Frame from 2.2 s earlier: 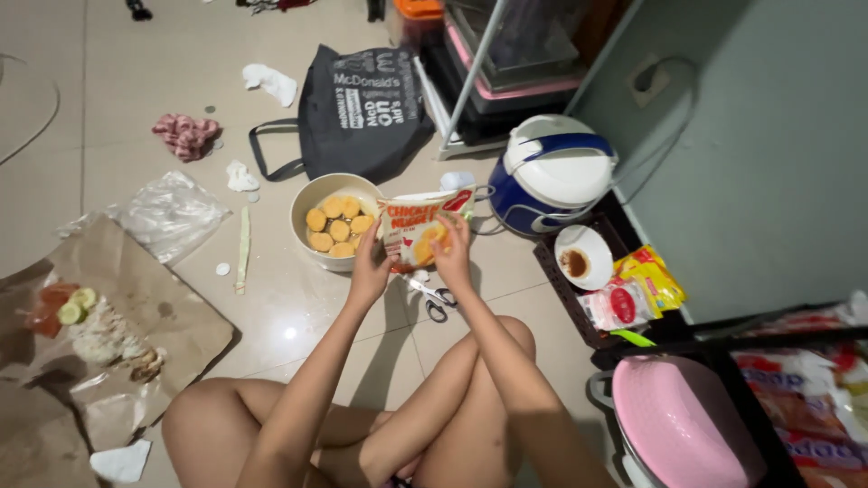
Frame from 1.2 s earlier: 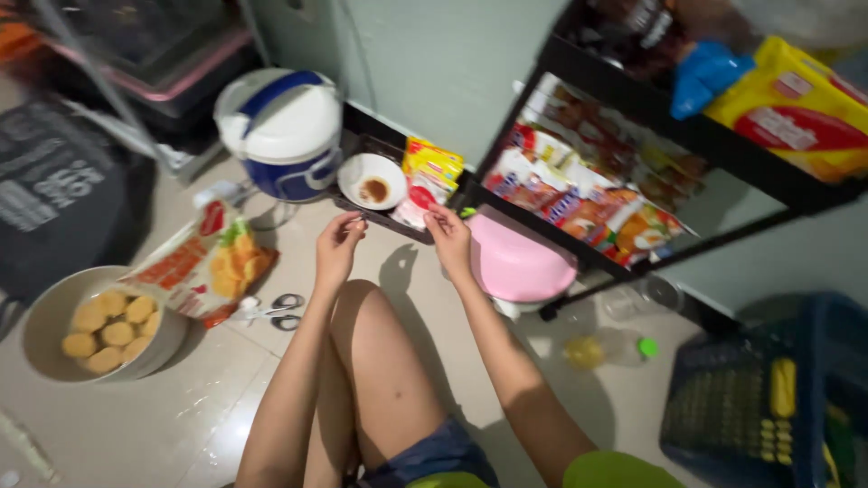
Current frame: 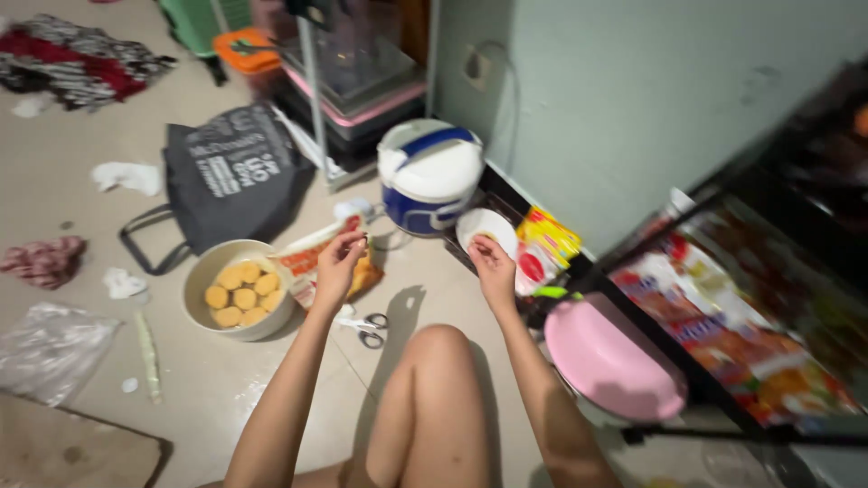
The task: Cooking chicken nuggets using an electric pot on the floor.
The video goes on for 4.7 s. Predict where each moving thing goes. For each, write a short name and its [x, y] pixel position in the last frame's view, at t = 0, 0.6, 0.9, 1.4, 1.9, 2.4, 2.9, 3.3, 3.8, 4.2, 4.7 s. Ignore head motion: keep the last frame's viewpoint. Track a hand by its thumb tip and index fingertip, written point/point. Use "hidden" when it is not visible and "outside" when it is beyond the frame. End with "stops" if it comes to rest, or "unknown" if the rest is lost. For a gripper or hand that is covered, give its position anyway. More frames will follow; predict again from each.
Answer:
gold spoon: hidden hidden hidden hidden hidden [239, 55] [172, 245] [126, 392] [213, 338] [294, 260] [254, 272]
left hand: [363, 243]/[364, 235] [272, 162]/[274, 158] [259, 132]/[262, 128] [270, 100]/[259, 85] [253, 119]/[255, 113] [208, 141]/[223, 137] [198, 249]/[214, 240] [114, 465]/[126, 456] [192, 384]/[183, 382] [222, 380]/[202, 373] [222, 329]/[202, 317]
right hand: [473, 249]/[475, 238] [331, 161]/[332, 149] [303, 115]/[303, 108] [293, 73]/[300, 65] [307, 67]/[307, 63] [239, 102]/[250, 80] [231, 253]/[247, 237] [145, 410]/[119, 427] [250, 325]/[253, 301] [314, 262]/[313, 236] [283, 260]/[266, 257]

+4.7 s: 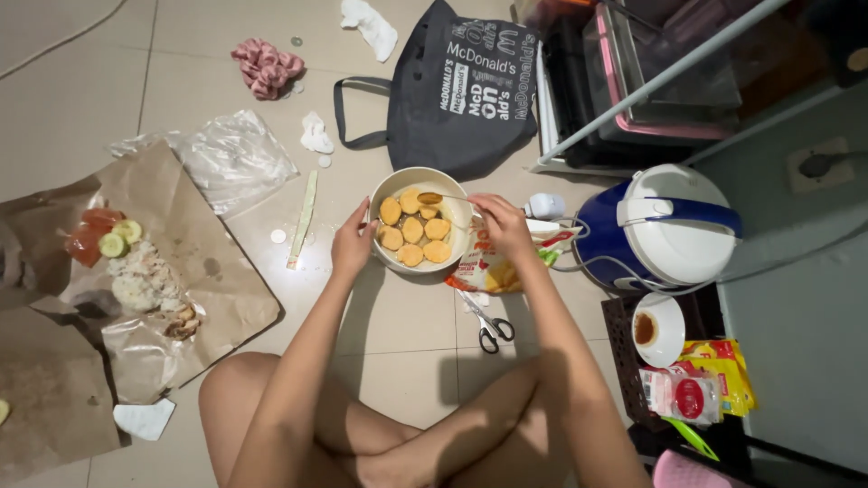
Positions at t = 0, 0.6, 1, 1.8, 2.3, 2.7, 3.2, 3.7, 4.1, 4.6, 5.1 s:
gold spoon: [452, 199] [457, 190] [455, 202] [451, 218] [442, 227] [453, 236] [437, 250] [432, 228] [424, 199] [397, 228] [450, 230]
right hand: [485, 208]/[474, 195] [481, 204]/[469, 194] [473, 218]/[458, 204] [474, 235]/[459, 222] [465, 235]/[455, 225] [480, 253]/[464, 240] [464, 264]/[450, 251] [457, 244]/[447, 233] [445, 220]/[425, 208] [421, 252]/[404, 244] [467, 248]/[464, 238]

